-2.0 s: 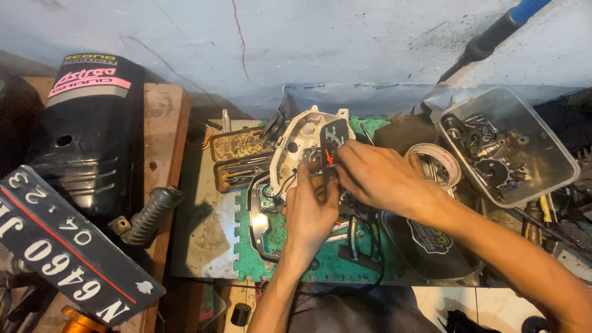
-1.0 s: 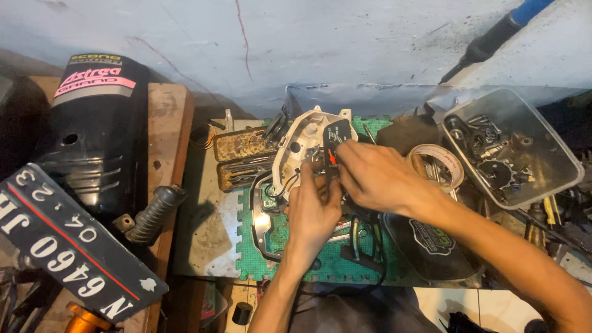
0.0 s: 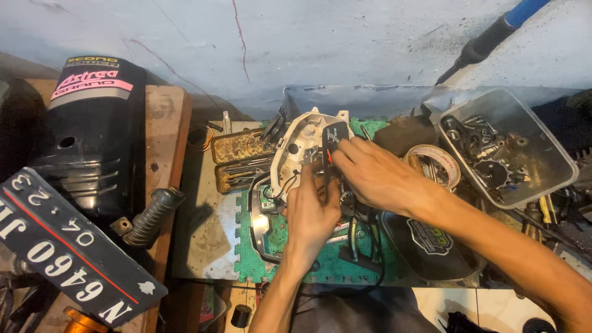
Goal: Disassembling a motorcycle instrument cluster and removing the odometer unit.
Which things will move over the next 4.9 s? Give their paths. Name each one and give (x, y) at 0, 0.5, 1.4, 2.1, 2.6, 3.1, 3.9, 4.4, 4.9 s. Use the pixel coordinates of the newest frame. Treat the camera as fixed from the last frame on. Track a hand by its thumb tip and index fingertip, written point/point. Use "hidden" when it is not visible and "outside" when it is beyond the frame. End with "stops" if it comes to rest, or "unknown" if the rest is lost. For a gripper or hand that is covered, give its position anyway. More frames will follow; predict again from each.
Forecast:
left hand: (332, 182)/(322, 162) (333, 181)/(323, 161) (334, 182)/(323, 162) (335, 182)/(323, 163) (334, 185)/(324, 162) (333, 179)/(316, 158) (336, 175)/(324, 157) (337, 175)/(325, 163) (337, 169)/(337, 155)
right hand: (354, 181)/(344, 163) (352, 182)/(338, 160) (355, 180)/(344, 159) (353, 182)/(344, 162) (351, 185)/(346, 172) (346, 171)/(353, 162) (344, 164)/(343, 156) (341, 173)/(342, 159) (343, 175)/(347, 141)

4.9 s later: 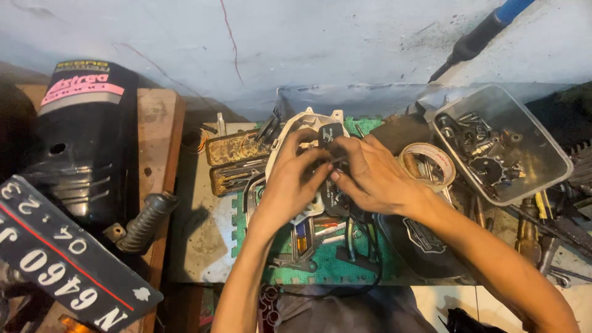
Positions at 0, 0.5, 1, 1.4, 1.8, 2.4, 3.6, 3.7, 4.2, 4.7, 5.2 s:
left hand: (329, 169)/(328, 155) (332, 168)/(331, 158) (336, 172)/(333, 159) (338, 183)/(323, 139) (331, 171)/(327, 160) (334, 179)/(331, 156) (335, 175)/(337, 157) (336, 175)/(338, 157) (331, 170)/(324, 161) (334, 174)/(333, 155) (333, 170)/(323, 167)
right hand: (335, 175)/(338, 140) (352, 170)/(353, 152) (353, 168)/(349, 151) (351, 174)/(343, 158) (342, 182)/(341, 149) (367, 183)/(344, 168) (367, 182)/(345, 164) (362, 181)/(347, 165) (344, 175)/(350, 163) (365, 184)/(344, 167) (426, 196)/(440, 181)

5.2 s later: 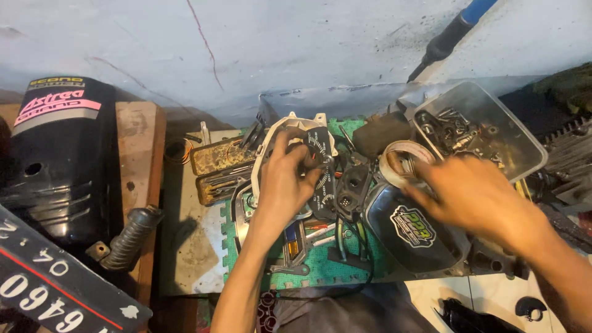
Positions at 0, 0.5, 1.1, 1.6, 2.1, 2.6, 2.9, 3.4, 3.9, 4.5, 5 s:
small metal screwdriver bit: hidden hidden hidden hidden hidden hidden (322, 167) (329, 165) (339, 163) (320, 167) (324, 165)
clear plastic instrument cluster cover: (414, 228) (417, 228) (471, 136) (463, 138) (473, 136) stops
left hand: (316, 172)/(306, 169) (315, 169)/(305, 163) (315, 168)/(305, 163) (319, 168)/(307, 165) (318, 168)/(307, 165) (317, 168)/(306, 166) (321, 180)/(312, 160) (319, 176)/(317, 158) (320, 178)/(315, 151) (319, 184)/(313, 152) (320, 185)/(314, 154)
right hand: (409, 191)/(422, 175) (418, 214)/(441, 192) (485, 211)/(472, 171) (534, 175)/(515, 155) (545, 158)/(513, 133) (349, 176)/(353, 147) (332, 172)/(324, 157) (326, 173)/(324, 158) (334, 168)/(331, 156) (328, 173)/(324, 162) (326, 173)/(326, 164)

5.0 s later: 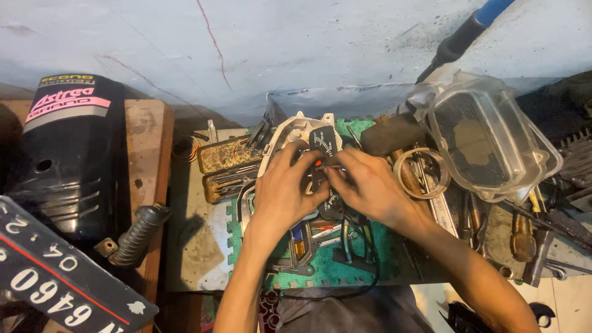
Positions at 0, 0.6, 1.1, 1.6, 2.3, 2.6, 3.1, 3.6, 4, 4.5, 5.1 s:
left hand: (325, 186)/(320, 155) (324, 184)/(319, 155) (324, 181)/(320, 153) (323, 182)/(321, 154) (323, 176)/(318, 162) (321, 174)/(315, 162) (318, 176)/(316, 155) (317, 189)/(302, 137) (315, 188)/(303, 142) (315, 189)/(305, 144) (326, 187)/(300, 138)
right hand: (332, 175)/(331, 166) (330, 172)/(329, 162) (329, 173)/(328, 163) (334, 175)/(326, 162) (334, 173)/(326, 150) (339, 168)/(338, 161) (341, 174)/(333, 157) (319, 176)/(325, 163) (320, 172)/(324, 163) (331, 183)/(321, 158) (483, 131)/(494, 126)

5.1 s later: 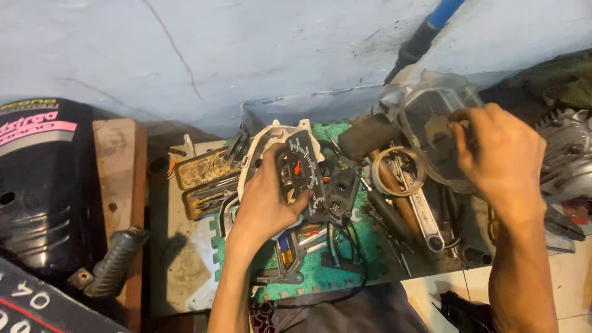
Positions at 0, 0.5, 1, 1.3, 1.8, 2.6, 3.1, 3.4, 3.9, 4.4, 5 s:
small metal screwdriver bit: hidden hidden (324, 153) (307, 161) (309, 162) (308, 159) (308, 160) (307, 160) (301, 161) stops
left hand: (308, 192)/(280, 145) (312, 193)/(287, 138) (304, 187)/(288, 136) (313, 185)/(283, 131) (308, 173)/(283, 133) stops
right hand: (455, 127)/(464, 123) (415, 151)/(406, 138) (327, 161)/(319, 143) (314, 168)/(311, 154) (316, 168)/(311, 154) (307, 165)/(312, 153) (312, 163)/(315, 152) (311, 162)/(314, 153) (311, 165)/(310, 151) (322, 175)/(310, 152) (325, 173)/(309, 152)

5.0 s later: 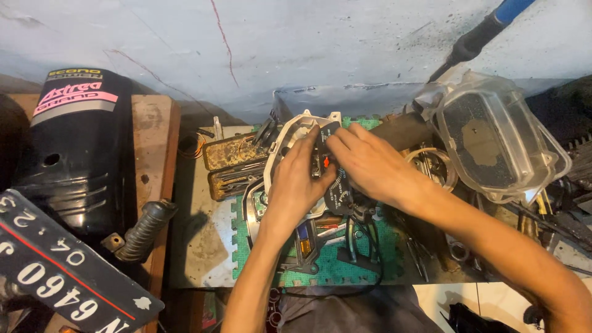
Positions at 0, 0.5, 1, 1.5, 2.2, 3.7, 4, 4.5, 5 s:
right hand: (350, 168)/(336, 146) (352, 170)/(340, 151) (337, 166)/(341, 150) (338, 166)/(336, 146) (338, 166)/(336, 148) (338, 160)/(335, 148) (337, 160)/(337, 152) (341, 167)/(335, 151) (342, 164)/(338, 145)

